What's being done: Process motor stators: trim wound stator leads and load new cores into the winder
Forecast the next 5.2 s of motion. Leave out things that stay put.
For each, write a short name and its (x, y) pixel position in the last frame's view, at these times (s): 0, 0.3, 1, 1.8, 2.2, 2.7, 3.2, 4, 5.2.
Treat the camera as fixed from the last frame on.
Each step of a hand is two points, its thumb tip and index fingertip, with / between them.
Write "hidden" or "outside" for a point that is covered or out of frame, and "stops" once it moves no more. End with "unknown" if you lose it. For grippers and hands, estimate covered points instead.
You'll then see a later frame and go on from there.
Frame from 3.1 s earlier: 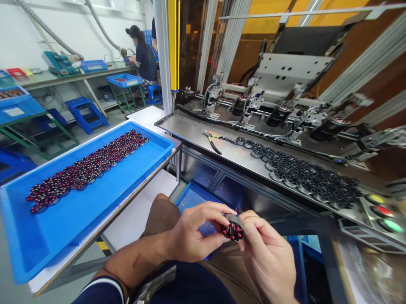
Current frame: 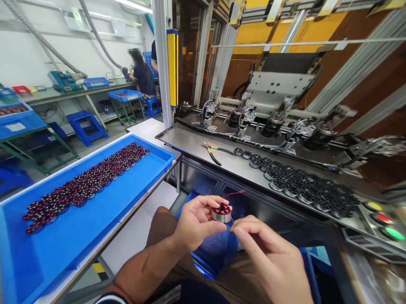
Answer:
red-wound stator: (221, 213) (228, 220) (246, 234) (235, 228) (230, 237) (207, 228) (179, 204) (193, 210) (212, 220)
green and black wire cutters: (211, 152) (211, 152) (211, 152) (211, 152) (211, 152) (211, 152) (211, 150) (242, 182) (229, 251)
left hand: (227, 230)/(216, 208) (229, 236)/(221, 214) (253, 253)/(240, 218) (243, 240)/(242, 218) (234, 248)/(242, 230) (208, 243)/(214, 217) (183, 215)/(181, 196) (196, 225)/(194, 212) (218, 234)/(216, 221)
right hand: (233, 223)/(232, 234) (254, 221)/(227, 231) (245, 238)/(253, 225) (277, 246)/(274, 236) (275, 255)/(253, 251) (222, 213)/(227, 229) (207, 154)/(207, 143) (239, 189)/(231, 177) (230, 262)/(225, 234)

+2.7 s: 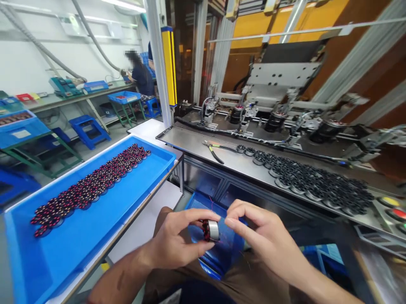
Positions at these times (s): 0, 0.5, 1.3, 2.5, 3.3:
red-wound stator: (211, 231) (181, 206) (196, 212) (216, 222) (218, 229)
green and black wire cutters: (213, 150) (212, 149) (245, 181) (235, 253) (237, 251)
left hand: (212, 246)/(217, 219) (185, 218)/(183, 198) (199, 228)/(196, 214) (221, 237)/(219, 223) (224, 246)/(221, 217)
right hand: (225, 215)/(231, 232) (208, 154)/(209, 142) (242, 189)/(234, 176) (236, 265)/(229, 236) (236, 264)/(227, 233)

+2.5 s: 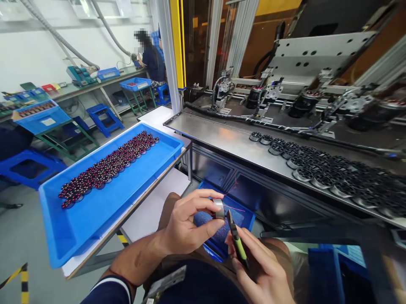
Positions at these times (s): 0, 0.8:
left hand: (223, 224)/(221, 210) (225, 233)/(224, 204)

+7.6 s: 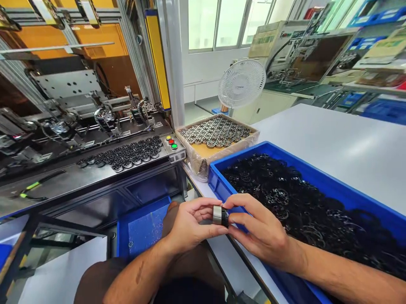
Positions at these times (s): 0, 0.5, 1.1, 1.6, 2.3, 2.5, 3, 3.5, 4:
steel stator core: (217, 215) (216, 221) (218, 224) (205, 199) (205, 210) (214, 217) (218, 220) (218, 222) (217, 224)
black plastic insulator cap: (225, 217) (223, 223) (228, 228) (206, 204) (199, 211) (207, 216) (212, 220) stops
black plastic insulator cap: hidden hidden hidden hidden (233, 197) (227, 220) (225, 221) (225, 223) (224, 225)
left hand: (230, 233)/(222, 205) (228, 244)/(220, 210) (232, 245)/(224, 211) (209, 203)/(210, 190) (216, 222)/(215, 198) (226, 237)/(223, 205) (231, 237)/(225, 208) (231, 243)/(224, 209) (230, 249)/(226, 213)
right hand: (232, 217)/(228, 223) (231, 221)/(220, 215) (242, 231)/(231, 225) (261, 176)/(256, 177) (239, 189)/(235, 189) (231, 210)/(226, 213) (234, 221)/(224, 212) (233, 224)/(225, 217) (237, 226)/(225, 223)

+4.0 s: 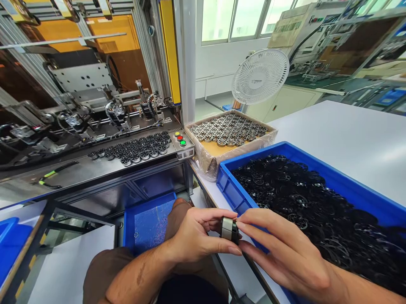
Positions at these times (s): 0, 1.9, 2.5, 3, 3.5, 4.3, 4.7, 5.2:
steel stator core: (227, 229) (101, 157) hidden hidden hidden hidden hidden hidden
left hand: (241, 258)/(237, 217) (111, 154)/(112, 148) (215, 137)/(212, 131) (220, 139)/(215, 141) (261, 249)/(252, 204) (260, 251)/(249, 209) (258, 252)/(248, 209) (257, 253)/(248, 211)
right hand: (250, 234)/(236, 230) (258, 185)/(255, 184) (269, 187)/(270, 196) (258, 185)/(254, 185) (265, 216)/(250, 213) (260, 222)/(250, 214) (259, 222)/(248, 214) (258, 226)/(249, 215)

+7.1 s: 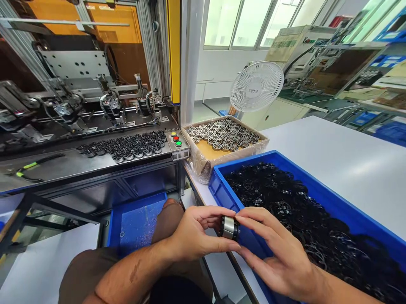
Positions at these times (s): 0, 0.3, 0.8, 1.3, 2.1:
black plastic insulator cap: (221, 226) (222, 228) (222, 228) (223, 229) (226, 233)
left hand: (241, 252)/(236, 217) (241, 259)/(236, 217) (243, 260)/(236, 217) (242, 263)/(237, 219) (237, 248)/(242, 207)
right hand: (244, 232)/(235, 222) (248, 233)/(237, 227) (246, 234)/(235, 225) (246, 235)/(234, 226) (242, 227)/(234, 200)

